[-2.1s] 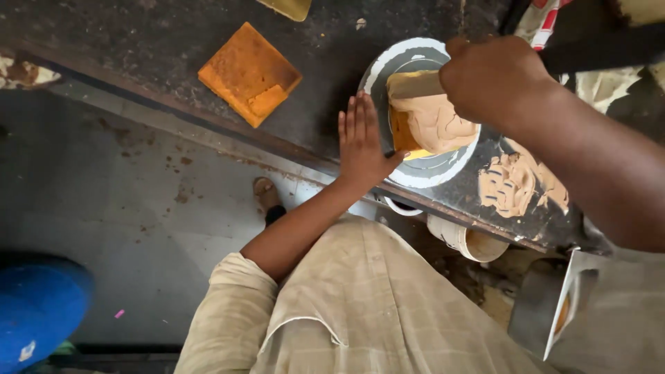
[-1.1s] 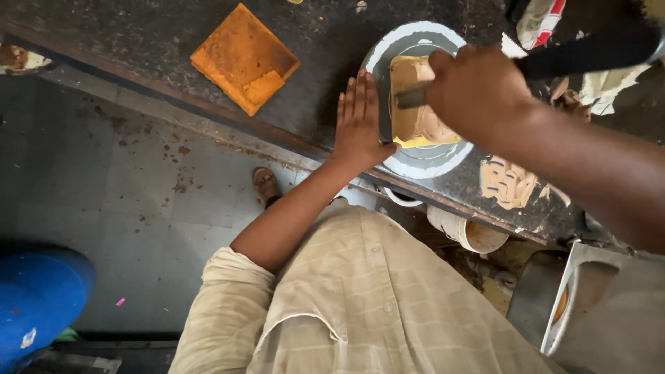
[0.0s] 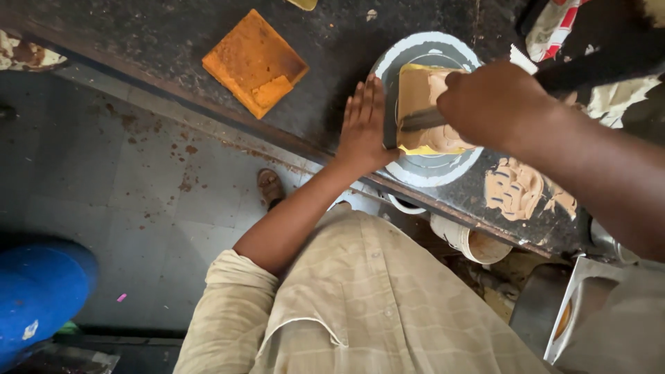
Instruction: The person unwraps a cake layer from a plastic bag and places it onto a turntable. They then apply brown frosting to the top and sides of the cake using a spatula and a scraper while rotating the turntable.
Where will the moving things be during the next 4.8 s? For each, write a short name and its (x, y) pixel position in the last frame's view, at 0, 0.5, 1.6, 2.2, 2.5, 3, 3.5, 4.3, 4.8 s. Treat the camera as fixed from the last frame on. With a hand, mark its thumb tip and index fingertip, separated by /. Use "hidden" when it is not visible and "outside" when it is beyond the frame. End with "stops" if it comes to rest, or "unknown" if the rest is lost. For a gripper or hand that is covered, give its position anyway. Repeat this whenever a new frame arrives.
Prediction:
round grey cake turntable with white rim: (428, 109) (429, 109) (431, 108) (449, 108) (449, 110) (450, 112) (445, 117) (418, 106) (422, 108)
square brown-frosted cake on gold board: (436, 109) (439, 109) (437, 109) (454, 109) (453, 109) (450, 112) (454, 113) (431, 110) (431, 109)
long metal spatula with black handle: (509, 91) (512, 70) (506, 107) (603, 127) (529, 260) (496, 240) (483, 158) (501, 62) (498, 92)
left hand: (400, 153)/(375, 81) (399, 152)/(375, 78) (395, 148)/(378, 70) (412, 164)/(410, 143) (420, 166)/(422, 146) (417, 162)/(420, 149) (418, 163)/(418, 152) (398, 153)/(369, 93) (395, 150)/(373, 86)
right hand: (471, 118)/(468, 111) (473, 96)/(457, 91) (470, 129)/(467, 127) (592, 137)/(600, 127) (525, 248)/(526, 248) (501, 237)/(491, 236) (485, 178)/(488, 161) (466, 92)/(462, 88) (466, 116)/(465, 111)

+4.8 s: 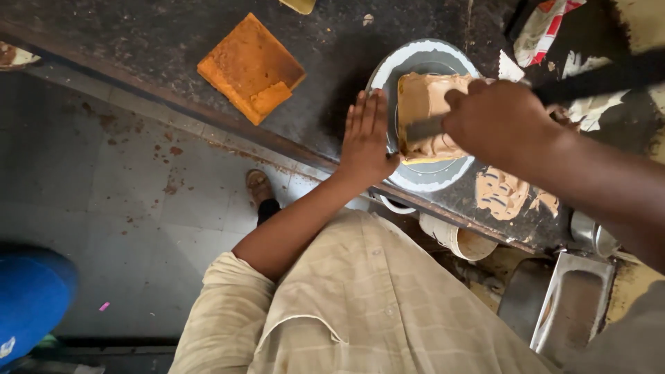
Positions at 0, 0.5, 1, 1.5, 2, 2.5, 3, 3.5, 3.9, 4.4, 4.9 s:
long metal spatula with black handle: (509, 104) (511, 52) (505, 114) (511, 144) (507, 80) (502, 53) (498, 127) (523, 88) (502, 97) (500, 123) (499, 88)
left hand: (399, 156)/(380, 93) (397, 154)/(380, 91) (396, 152)/(382, 87) (394, 147)/(385, 77) (392, 148)/(386, 78) (391, 147)/(385, 75) (392, 147)/(387, 75) (384, 138)/(374, 72) (373, 142)/(356, 99) (371, 138)/(362, 113) (364, 111)/(361, 100)
right hand: (477, 127)/(475, 121) (490, 79)/(493, 70) (481, 129)/(479, 125) (488, 159)/(482, 153) (484, 101)/(476, 96) (489, 80)/(489, 74) (477, 146)/(463, 142) (500, 103)/(497, 95) (469, 126)/(466, 118) (473, 149)/(468, 142) (487, 126)/(471, 110)

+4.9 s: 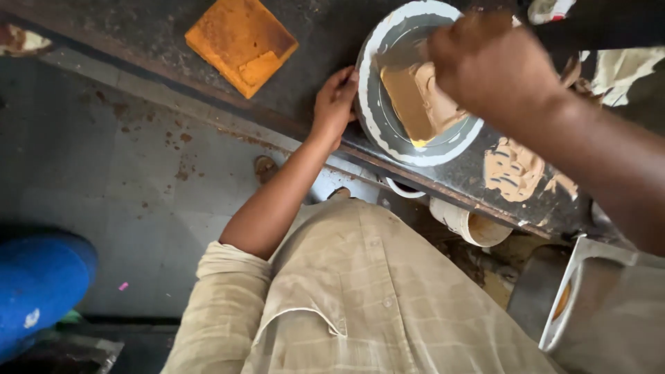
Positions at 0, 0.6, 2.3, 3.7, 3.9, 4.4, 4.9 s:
round grey cake turntable with white rim: (422, 83) (426, 84) (413, 68) (419, 73) stops
square brown-frosted cake on gold board: (428, 93) (438, 88) (419, 69) (425, 68) (431, 63) (426, 69) (425, 65)
long metal spatula with black handle: (499, 42) (500, 59) (452, 190) (559, 206) (579, 223) (479, 210) (442, 180)
left hand: (362, 81)/(360, 71) (378, 128)/(367, 103) (400, 157)/(393, 143) (408, 151)/(399, 141) (416, 154)/(407, 139) (415, 152)/(406, 140) (409, 150)/(402, 137)
right hand: (485, 85)/(468, 69) (479, 90)/(475, 76) (454, 207)/(459, 202) (550, 219)/(556, 209) (569, 222)/(573, 212) (493, 215)/(485, 218) (451, 199)/(453, 182)

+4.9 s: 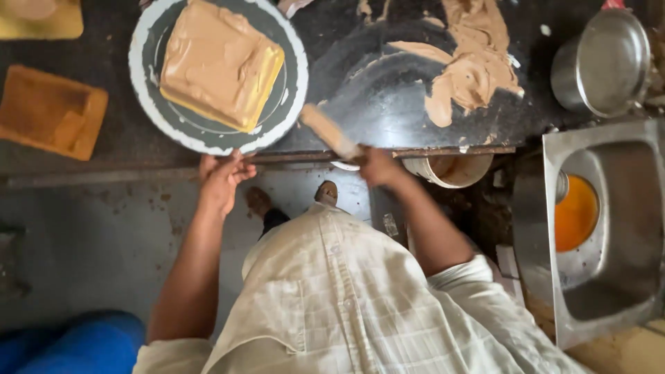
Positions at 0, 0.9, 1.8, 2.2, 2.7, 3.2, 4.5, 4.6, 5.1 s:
long metal spatula with black handle: (350, 152) (438, 125) (388, 91) stops
left hand: (238, 152)/(233, 141) (233, 153)/(229, 142) (211, 285)/(193, 294) (150, 344)/(142, 353) (53, 320)/(51, 324) outside outside outside (122, 129)/(135, 107)
right hand: (364, 166)/(363, 148) (439, 143)/(441, 137) (283, 179)/(276, 154) (54, 311)/(5, 288) outside outside outside outside (208, 251)/(231, 238)

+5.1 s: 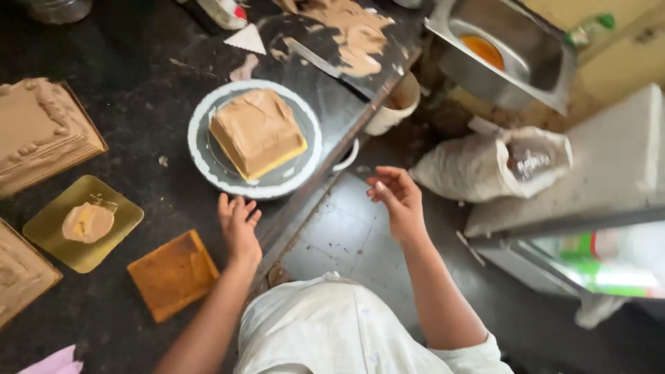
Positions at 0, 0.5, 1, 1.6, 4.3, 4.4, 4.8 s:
round grey cake turntable with white rim: (255, 139) (253, 123) (249, 122) (257, 122) stops
square brown-frosted cake on gold board: (257, 133) (255, 118) (251, 118) (259, 117) stops
white triangular serrated scraper: (247, 39) (247, 39) (238, 17) (377, 28) hidden outside outside
left hand: (241, 199)/(227, 191) (237, 180)/(222, 175) (278, 182)/(264, 189) (366, 110)/(352, 114) (494, 30)/(486, 17) (494, 29)/(487, 17) (503, 5)/outside
right hand: (375, 183)/(376, 166) (260, 25)/(271, 19) (243, 21)/(244, 10) (385, 40)/(381, 25) unknown

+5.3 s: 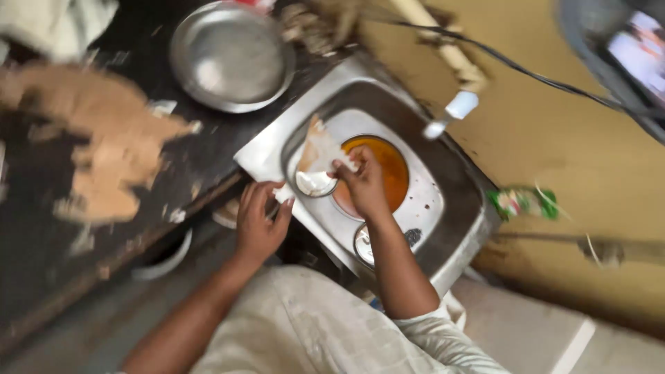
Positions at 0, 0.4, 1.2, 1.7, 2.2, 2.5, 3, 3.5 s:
white triangular serrated scraper: (322, 151) (156, 191) (19, 258) (27, 257) outside outside outside outside
left hand: (287, 200)/(278, 186) (125, 266)/(99, 261) outside outside outside outside outside outside
right hand: (336, 162)/(346, 159) (178, 198)/(171, 185) (33, 270)/(39, 256) (40, 261)/(44, 254) outside outside outside outside

